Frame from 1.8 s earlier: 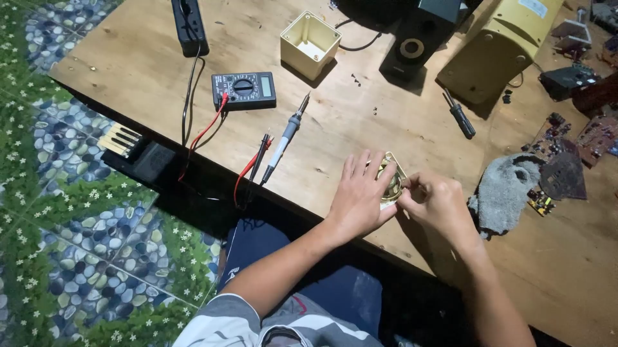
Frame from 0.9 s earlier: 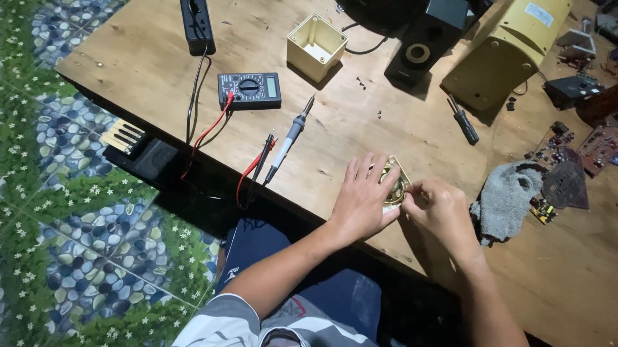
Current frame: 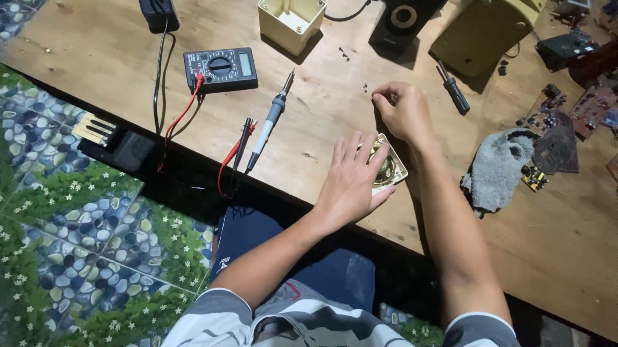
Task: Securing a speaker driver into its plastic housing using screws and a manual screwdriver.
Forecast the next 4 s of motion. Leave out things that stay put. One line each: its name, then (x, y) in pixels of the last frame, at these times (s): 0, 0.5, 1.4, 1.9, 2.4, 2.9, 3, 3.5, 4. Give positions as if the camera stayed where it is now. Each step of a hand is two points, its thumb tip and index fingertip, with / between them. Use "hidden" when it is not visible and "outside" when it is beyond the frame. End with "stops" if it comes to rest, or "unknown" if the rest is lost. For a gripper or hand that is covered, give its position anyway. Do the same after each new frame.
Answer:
speaker driver in cream plastic frame: (383, 164) (382, 167) (381, 169) (377, 173) (375, 172) (379, 178) stops
small metal screw: (373, 94) (368, 93) (359, 102) stops
small dark screw: (348, 59) (348, 59) (348, 59) (348, 59) (325, 63) (382, 129) (390, 150) (393, 170) (392, 170)
left hand: (392, 190)/(386, 145) (391, 193)/(385, 148) (389, 191)/(380, 149) (386, 193)/(378, 153) (388, 193)/(377, 152) (391, 200)/(381, 159) stops
right hand: (376, 100)/(374, 96) (373, 102)/(371, 95) (385, 97)/(379, 94) (347, 84)/(355, 80) (351, 75)/(353, 76) (399, 147)/(398, 144) (403, 167)/(408, 167) (398, 187)/(402, 186) (401, 186)/(399, 180)

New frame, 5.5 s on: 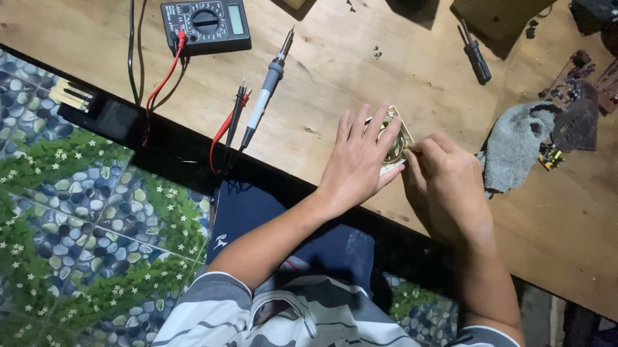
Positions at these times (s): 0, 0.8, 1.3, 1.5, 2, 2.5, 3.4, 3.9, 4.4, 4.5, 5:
clear-handled screwdriver: hidden hidden (484, 178) (481, 177) (444, 137) (442, 132) (435, 130) (435, 133) (434, 139) (434, 138) (423, 143)
right hand: (404, 153)/(410, 154) (457, 155)/(450, 133) (472, 190)/(520, 157) (471, 187)/(515, 166) (431, 144)/(472, 117) (434, 139)/(472, 107) (431, 143)/(462, 105) (432, 148)/(461, 108) (428, 157)/(453, 120) (427, 153)/(453, 118) (423, 146)/(430, 126)

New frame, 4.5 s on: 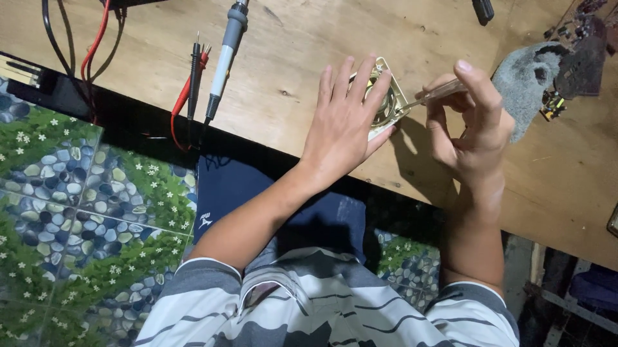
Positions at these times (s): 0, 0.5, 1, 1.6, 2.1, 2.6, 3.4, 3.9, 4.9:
clear-handled screwdriver: (436, 93) (425, 99) (423, 97) (442, 87) (447, 96) (442, 84) (443, 88) (438, 90) (442, 86)
right hand: (428, 110)/(462, 65) (424, 103)/(434, 77) (419, 108)/(429, 71) (433, 97)/(456, 52) (443, 87)/(463, 54) (431, 75)/(460, 43) (429, 73)/(460, 45) (418, 84)/(445, 61) (421, 81)/(470, 42)

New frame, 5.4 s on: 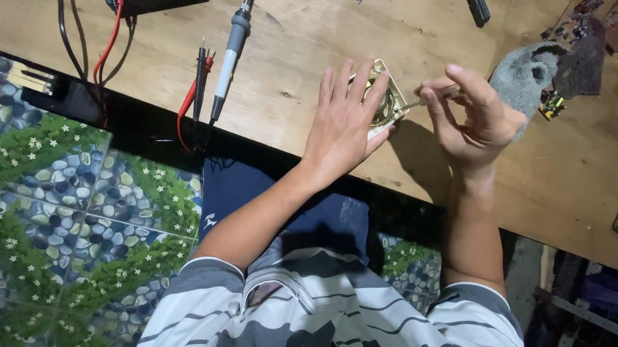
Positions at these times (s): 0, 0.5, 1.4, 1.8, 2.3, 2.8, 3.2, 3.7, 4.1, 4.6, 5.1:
clear-handled screwdriver: (438, 95) (434, 95) (441, 92) (437, 94) (439, 97) (440, 100) (479, 86) hidden hidden hidden hidden
left hand: (389, 126)/(382, 72) (388, 128)/(380, 72) (391, 124)/(381, 70) (390, 126)/(380, 72) (392, 126)/(381, 73) (388, 127)/(381, 72) (395, 131)/(362, 56) (382, 136)/(349, 62) (371, 155)/(340, 77) (386, 147)/(342, 66) (395, 136)/(349, 62)
right hand: (423, 87)/(453, 65) (420, 87)/(446, 69) (429, 89)/(460, 63) (426, 94)/(458, 69) (432, 96)/(466, 82) (426, 95)/(469, 87) (502, 59)/(534, 38) (378, 123)/(392, 90) (383, 121)/(382, 90) (384, 105)/(397, 69) (405, 76)/(398, 66)

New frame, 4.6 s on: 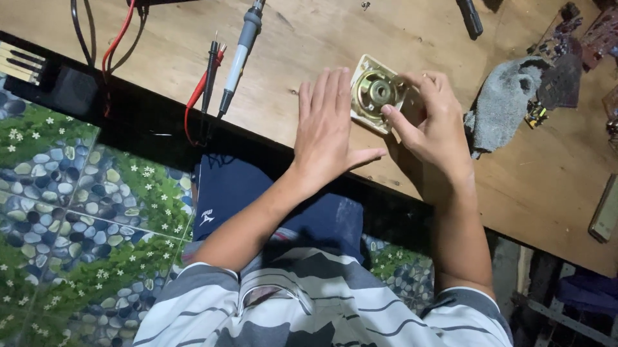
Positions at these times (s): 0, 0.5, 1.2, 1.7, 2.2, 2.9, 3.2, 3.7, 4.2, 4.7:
speaker driver in cream plastic frame: (379, 94) (370, 111) (369, 107) (373, 115) (376, 114) (374, 116) (374, 113) (371, 110) stops
small dark screw: hidden hidden hidden hidden hidden hidden hidden (402, 11) (405, 62) (379, 76)
left hand: (384, 150)/(347, 70) (393, 140)/(353, 67) (403, 135)/(347, 65) (405, 136)/(349, 66) (400, 127)/(347, 68) (400, 128)/(347, 67) (394, 124)/(350, 67) (384, 121)/(372, 89) (375, 121)/(365, 86) (384, 126)/(351, 76)
right hand: (385, 110)/(399, 77) (405, 83)/(399, 74) (366, 11)/outside (371, 8)/(372, 8) (391, 3)/outside outside outside (407, 15)/(401, 10) (409, 65)/(409, 54) (383, 80)/(381, 69)

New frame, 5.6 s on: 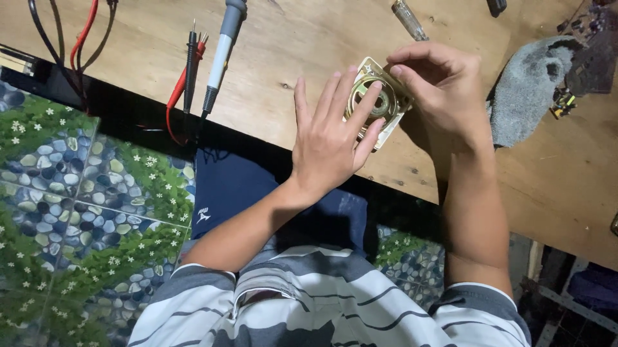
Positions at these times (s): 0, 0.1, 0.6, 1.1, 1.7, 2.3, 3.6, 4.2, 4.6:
clear-handled screwdriver: (414, 28) (414, 28) (414, 28) (414, 28) (414, 28) (414, 28) (426, 33) (490, 42) (481, 23)
small dark screw: (389, 67) (390, 65) (386, 66) (374, 73) (372, 74) (369, 75) stops
left hand: (381, 120)/(377, 82) (380, 119)/(375, 80) (379, 123)/(375, 81) (380, 122)/(366, 79) (382, 125)/(352, 73) (385, 124)/(349, 72) (386, 139)/(349, 68) stops
right hand: (393, 72)/(389, 55) (396, 70)/(394, 57) (390, 70)/(390, 57) (378, 78)/(376, 73) (378, 79)/(377, 73) (374, 75)/(385, 70) (432, 48)/(436, 12) (465, 59)/outside (471, 42)/(476, 29)

